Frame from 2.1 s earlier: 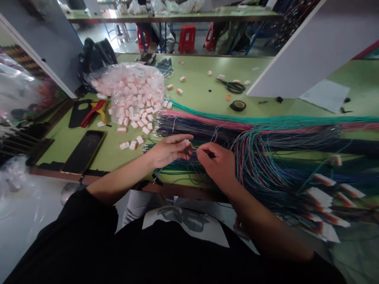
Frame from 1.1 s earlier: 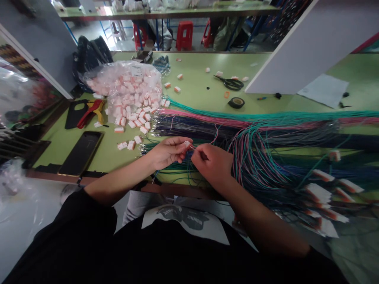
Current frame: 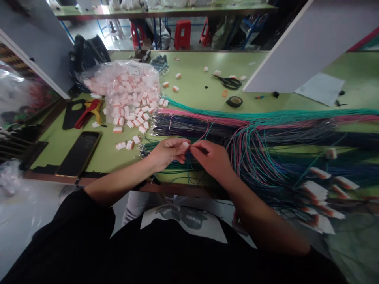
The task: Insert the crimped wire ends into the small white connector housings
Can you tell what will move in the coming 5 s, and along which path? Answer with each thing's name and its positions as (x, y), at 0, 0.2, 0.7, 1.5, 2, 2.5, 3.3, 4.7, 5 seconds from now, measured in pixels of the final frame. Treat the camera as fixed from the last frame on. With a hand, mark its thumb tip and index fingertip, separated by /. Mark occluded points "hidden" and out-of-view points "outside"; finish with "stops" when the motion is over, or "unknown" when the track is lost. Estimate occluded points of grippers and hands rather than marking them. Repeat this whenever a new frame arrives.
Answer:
white connector housing with wires: (185, 146) (185, 146) (181, 143) (159, 124) (160, 125) (163, 127) (171, 129) (175, 131) (176, 132)
grey crimped wire: hidden hidden hidden (208, 124) (210, 124) (229, 122) (180, 131) (181, 134) (181, 134)
left hand: (190, 146)/(190, 144) (191, 146)/(190, 143) (188, 145)/(185, 142) (162, 125)/(161, 122) (162, 125)/(161, 122) (166, 127)/(165, 125) (174, 131)/(174, 126) (178, 132)/(177, 130) (180, 132)/(178, 132)
right hand: (192, 149)/(189, 151) (193, 149)/(191, 152) (201, 139)/(195, 144) (211, 125)/(210, 127) (214, 127)/(214, 129) (232, 114)/(236, 123) (182, 134)/(178, 137) (184, 137)/(184, 144) (183, 137)/(183, 144)

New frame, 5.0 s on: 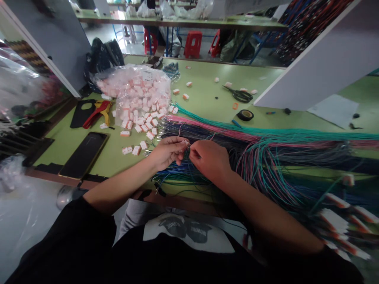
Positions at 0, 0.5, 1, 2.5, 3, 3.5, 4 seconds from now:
white connector housing with wires: (186, 143) (186, 145) (185, 139) (236, 128) (224, 129) (214, 123) (212, 122)
left hand: (190, 144)/(189, 143) (189, 145)/(188, 145) (189, 139)/(186, 138) (230, 147)/(229, 153) (222, 146)/(214, 146) (215, 137)/(207, 140) (208, 137)/(204, 138)
right hand: (193, 149)/(191, 155) (191, 149)/(190, 153) (194, 144)/(192, 146) (234, 137)/(229, 124) (234, 119)/(223, 117) (243, 119)/(241, 121) (229, 149)/(222, 144)

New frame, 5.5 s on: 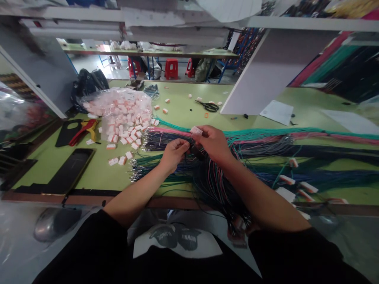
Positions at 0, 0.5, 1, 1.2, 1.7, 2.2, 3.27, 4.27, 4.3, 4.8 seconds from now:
white connector housing with wires: (197, 131) (194, 128) (199, 135) (198, 133) (202, 137) (206, 131) (193, 135) (181, 126) (183, 127) (199, 136)
black tape roll: (194, 144) (193, 142) (193, 145) (189, 134) (180, 140) (204, 155) (194, 146) (192, 129) (197, 123) (208, 133)
left hand: (192, 142)/(187, 145) (189, 138)/(185, 143) (189, 143)/(186, 145) (192, 141)/(184, 145) (195, 145)/(190, 145) (195, 151)/(193, 146) (190, 145)/(183, 143) (181, 140)/(183, 141) (181, 140)/(183, 141) (189, 146)/(190, 145)
right hand: (191, 133)/(191, 134) (191, 137)/(193, 128) (189, 148)/(186, 150) (191, 142)/(185, 142) (189, 146)/(189, 144) (195, 133)/(197, 140) (188, 148)/(183, 145) (181, 139)/(182, 134) (183, 134)/(186, 126) (194, 136)/(195, 134)

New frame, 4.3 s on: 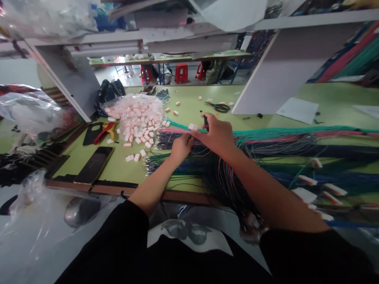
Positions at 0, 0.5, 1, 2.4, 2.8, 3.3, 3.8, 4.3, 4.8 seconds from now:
white connector housing with wires: (193, 127) (208, 135) (292, 196) hidden hidden hidden hidden hidden hidden
white connector housing: (130, 158) (130, 158) (130, 158) (128, 159) (138, 184) (145, 203) (148, 205) (148, 206) (151, 210)
black tape roll: (206, 123) (217, 132) (302, 192) (223, 129) stops
black crimped wire: hidden hidden hidden hidden (171, 177) (159, 202) (161, 207) stops
left hand: (191, 140)/(193, 140) (199, 145)/(200, 144) (197, 146)/(204, 138) (127, 160)/(130, 154) (135, 183)/(139, 173) (146, 195)/(144, 198) (152, 210)/(151, 194) (152, 211)/(152, 196) (159, 213)/(156, 201)
right hand: (193, 133)/(196, 126) (204, 134)/(204, 133) (280, 154)/(272, 155) (165, 194)/(167, 194) (176, 179)/(174, 184) (163, 200)/(160, 205) (165, 205)/(166, 212) (167, 203)/(168, 211) (164, 207)/(164, 213)

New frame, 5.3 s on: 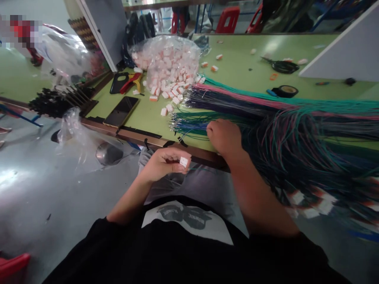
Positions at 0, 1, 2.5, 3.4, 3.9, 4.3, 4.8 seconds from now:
white connector housing: (185, 162) (181, 147) (186, 148) (189, 154) (186, 157) (187, 154) (185, 151)
blue crimped wire: (206, 129) (190, 146) (194, 154) (194, 158) hidden hidden hidden
left hand: (189, 169)/(187, 164) (184, 150)/(184, 141) (190, 151)/(188, 142) (196, 158)/(191, 151) (191, 160)/(190, 152) (191, 158)/(190, 150) (189, 153)/(188, 145)
right hand: (212, 128)/(209, 133) (193, 147)/(188, 152) (200, 155)/(201, 162) (197, 157)/(196, 164) (217, 117)/(210, 118) (219, 117)/(211, 119) (220, 115)/(215, 117)

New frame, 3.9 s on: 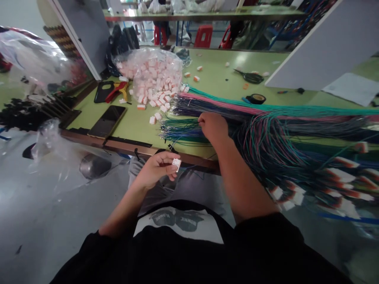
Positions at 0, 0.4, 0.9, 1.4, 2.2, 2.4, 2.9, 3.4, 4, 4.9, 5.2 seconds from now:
white connector housing: (176, 164) (178, 161) (175, 158) (180, 146) (182, 146) (182, 147) (182, 147) (184, 149) (185, 149) (192, 143) (187, 136)
green crimped wire: (198, 121) (198, 120) (203, 118) (188, 148) (193, 151) (191, 152) (189, 153) (188, 154) (201, 145) (202, 151) (198, 144)
dark purple crimped wire: hidden hidden hidden hidden hidden hidden hidden hidden hidden (196, 107) (187, 119)
left hand: (181, 167)/(180, 159) (182, 165)/(180, 156) (180, 160)/(177, 152) (183, 149)/(182, 141) (185, 149)/(184, 141) (185, 149)/(184, 142) (185, 150)/(184, 143) (188, 152)/(186, 145) (189, 151)/(188, 144) (195, 145)/(194, 139) (189, 138)/(189, 131)
right hand: (202, 123)/(196, 124) (203, 123)/(197, 124) (205, 122)/(200, 123) (192, 148)/(190, 151) (198, 149)/(197, 154) (198, 150)/(196, 155) (195, 152)/(194, 160) (191, 153)/(191, 159) (216, 144)/(211, 142) (196, 107)/(194, 110) (190, 120)/(188, 120)

